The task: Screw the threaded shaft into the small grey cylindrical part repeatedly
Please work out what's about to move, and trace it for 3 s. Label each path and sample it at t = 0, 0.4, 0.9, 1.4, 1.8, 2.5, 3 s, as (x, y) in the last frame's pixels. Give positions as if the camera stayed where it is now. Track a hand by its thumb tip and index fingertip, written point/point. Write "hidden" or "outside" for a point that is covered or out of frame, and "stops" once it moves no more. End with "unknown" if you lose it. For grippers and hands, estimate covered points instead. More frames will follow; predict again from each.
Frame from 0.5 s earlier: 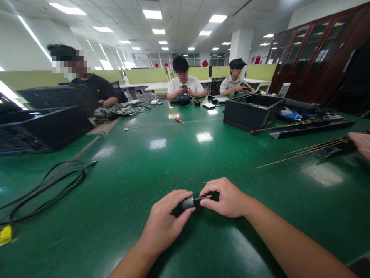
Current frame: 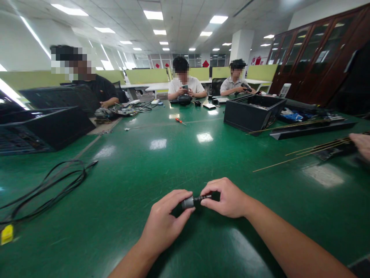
right hand: (203, 204)/(201, 202) (204, 202)/(202, 201) (204, 202)/(203, 200) (205, 201)/(203, 200) (205, 201)/(203, 200) (206, 199)/(205, 199) (208, 198)/(206, 197)

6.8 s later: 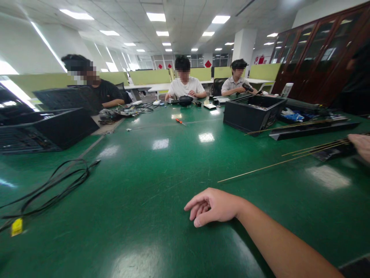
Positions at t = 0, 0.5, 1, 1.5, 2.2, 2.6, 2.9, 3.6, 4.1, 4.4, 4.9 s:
small grey cylindrical part: hidden hidden (157, 223) (182, 206) stops
dark threaded metal shaft: hidden hidden (164, 217) (196, 202) stops
right hand: (195, 231)/(183, 213) (195, 233)/(183, 213) (201, 237)/(189, 202) (197, 229)/(194, 203) (195, 220)/(191, 205) (195, 215)/(193, 207) (193, 215)/(192, 208) (192, 213)/(194, 209) (194, 211)/(195, 209) stops

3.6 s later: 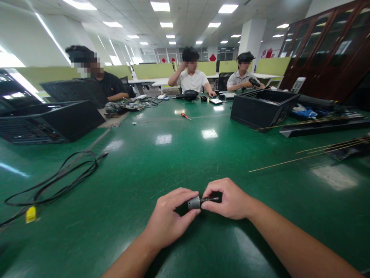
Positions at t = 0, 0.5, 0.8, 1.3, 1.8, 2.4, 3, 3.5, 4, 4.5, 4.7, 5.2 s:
small grey cylindrical part: (194, 203) (194, 203) (193, 202) (193, 202) (192, 202) (192, 202) (190, 201) (189, 200) stops
left hand: (197, 209)/(201, 197) (196, 208)/(200, 196) (196, 209)/(200, 196) (195, 208)/(199, 196) (194, 208)/(198, 196) (193, 207)/(198, 195) (192, 206)/(197, 194) (192, 205)/(196, 193) stops
right hand: (202, 208)/(205, 204) (204, 206)/(205, 204) (206, 205)/(206, 203) (206, 205)/(207, 203) (206, 204)/(207, 202) (206, 203)/(207, 202) (207, 202)/(208, 201) (207, 201)/(208, 199) (207, 200)/(208, 198) stops

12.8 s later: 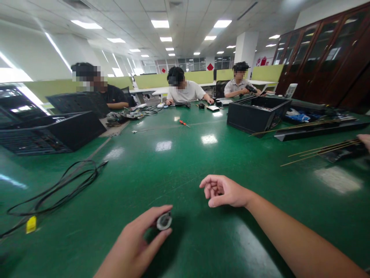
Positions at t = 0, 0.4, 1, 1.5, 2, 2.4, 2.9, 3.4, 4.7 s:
right hand: (208, 209)/(201, 189) (206, 215)/(198, 189) (204, 208)/(201, 197) (204, 207)/(201, 201) (203, 203)/(202, 201) (203, 203)/(202, 201) (204, 203)/(203, 201) stops

